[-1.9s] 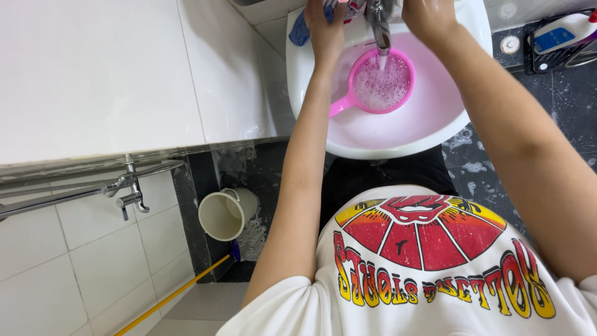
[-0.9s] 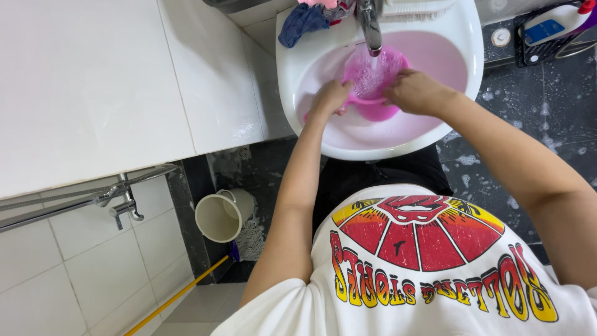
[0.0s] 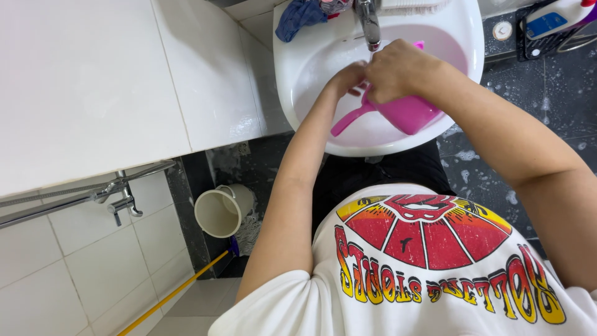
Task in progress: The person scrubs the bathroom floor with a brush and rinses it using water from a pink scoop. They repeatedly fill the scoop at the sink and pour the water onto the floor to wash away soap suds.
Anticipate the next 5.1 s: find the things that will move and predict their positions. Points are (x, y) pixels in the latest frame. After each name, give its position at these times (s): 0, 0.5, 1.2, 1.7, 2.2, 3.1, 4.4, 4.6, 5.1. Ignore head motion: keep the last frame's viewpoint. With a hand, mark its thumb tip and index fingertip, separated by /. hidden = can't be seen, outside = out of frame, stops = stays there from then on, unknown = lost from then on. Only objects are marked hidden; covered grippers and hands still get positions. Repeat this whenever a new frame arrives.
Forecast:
pink plastic water scoop: (405, 105) (367, 63) (368, 75) (374, 75) (374, 75) (375, 69) stops
left hand: (376, 62)/(375, 76) (345, 63)/(339, 61) (350, 62)/(342, 51) (380, 55)/(386, 51) (372, 48)/(380, 47) (354, 67)/(357, 33) (348, 70)/(359, 34) stops
right hand: (372, 95)/(390, 85) (375, 102)/(375, 85) (370, 55)/(365, 53) (390, 47)/(381, 44) (388, 46)/(379, 43) (393, 58)/(386, 48) (396, 66)/(388, 55) stops

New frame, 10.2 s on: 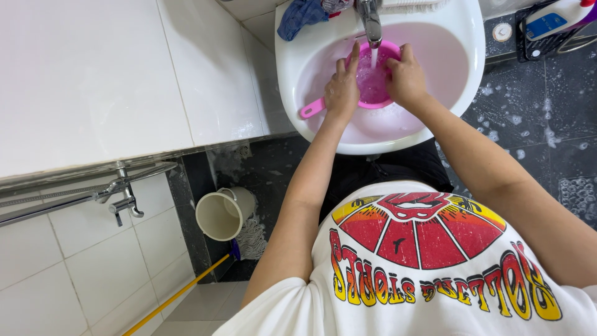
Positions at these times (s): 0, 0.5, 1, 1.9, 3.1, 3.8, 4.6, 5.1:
pink plastic water scoop: (373, 76) (374, 76) (373, 76) (374, 75) (374, 71) (398, 93) outside outside
left hand: (348, 80)/(356, 43) (348, 80)/(355, 42) (349, 78)/(356, 42) (349, 78)/(355, 42) (356, 79)/(339, 94) (387, 127)/(375, 135) outside outside

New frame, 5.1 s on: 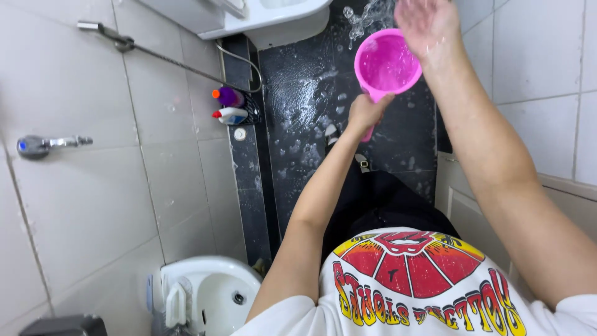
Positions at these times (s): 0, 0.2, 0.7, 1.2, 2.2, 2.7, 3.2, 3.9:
pink plastic water scoop: (388, 63) (402, 51) (406, 15) (414, 8) outside outside outside outside
left hand: (393, 95)/(382, 114) (402, 87)/(389, 100) (398, 52)/(385, 68) (403, 44)/(391, 58) (467, 23)/(453, 40) (479, 23)/(465, 40) (461, 19)/(450, 36) (446, 24)/(436, 42)
right hand: outside (412, 46)/(401, 49) outside (420, 12)/(412, 10) outside outside outside unknown

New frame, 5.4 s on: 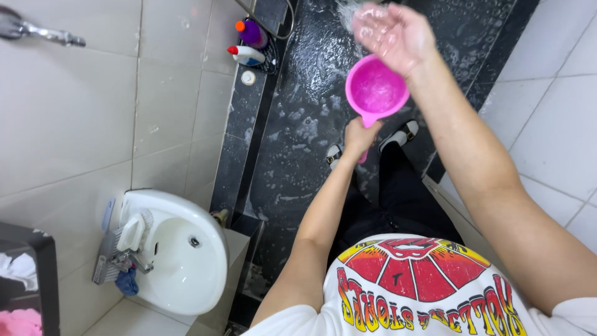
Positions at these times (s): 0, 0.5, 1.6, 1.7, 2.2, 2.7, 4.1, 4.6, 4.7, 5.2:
pink plastic water scoop: (377, 87) (361, 123) (376, 144) (382, 152) (418, 207) (449, 237) (335, 210) (302, 227) (277, 224) (342, 272)
left hand: (381, 121)/(376, 129) (349, 153)/(342, 149) (366, 176)/(360, 176) (369, 183)/(364, 181) (409, 231)/(402, 229) (420, 255)/(413, 244) (341, 235)/(339, 240) (301, 254)/(300, 251) (284, 249)/(285, 252) (321, 285)/(318, 275)
right hand: (392, 11)/(365, 13) (362, 103)/(356, 104) (434, 106)/(413, 101) (438, 121)/(420, 115) (452, 177)/(444, 172) (448, 202)/(442, 199) (361, 208)/(349, 205) (299, 203)/(292, 205) unknown

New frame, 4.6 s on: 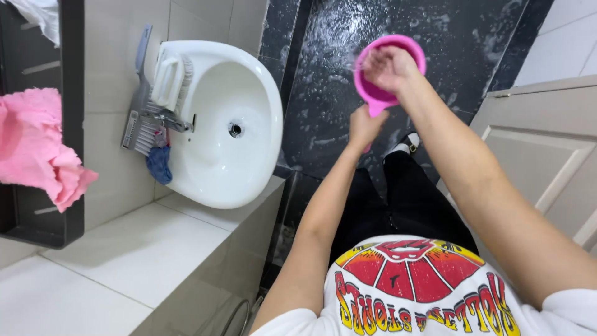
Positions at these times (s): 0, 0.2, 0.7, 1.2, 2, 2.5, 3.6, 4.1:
pink plastic water scoop: (388, 72) (354, 78) (441, 134) (455, 140) (547, 137) (441, 81) (248, 117) (225, 129)
left hand: (386, 111)/(381, 114) (361, 114)/(360, 123) (409, 159)/(402, 152) (441, 172)/(427, 177) (494, 144)/(511, 134) (455, 96)/(434, 93) (267, 150)/(277, 148) (238, 148)/(250, 148)

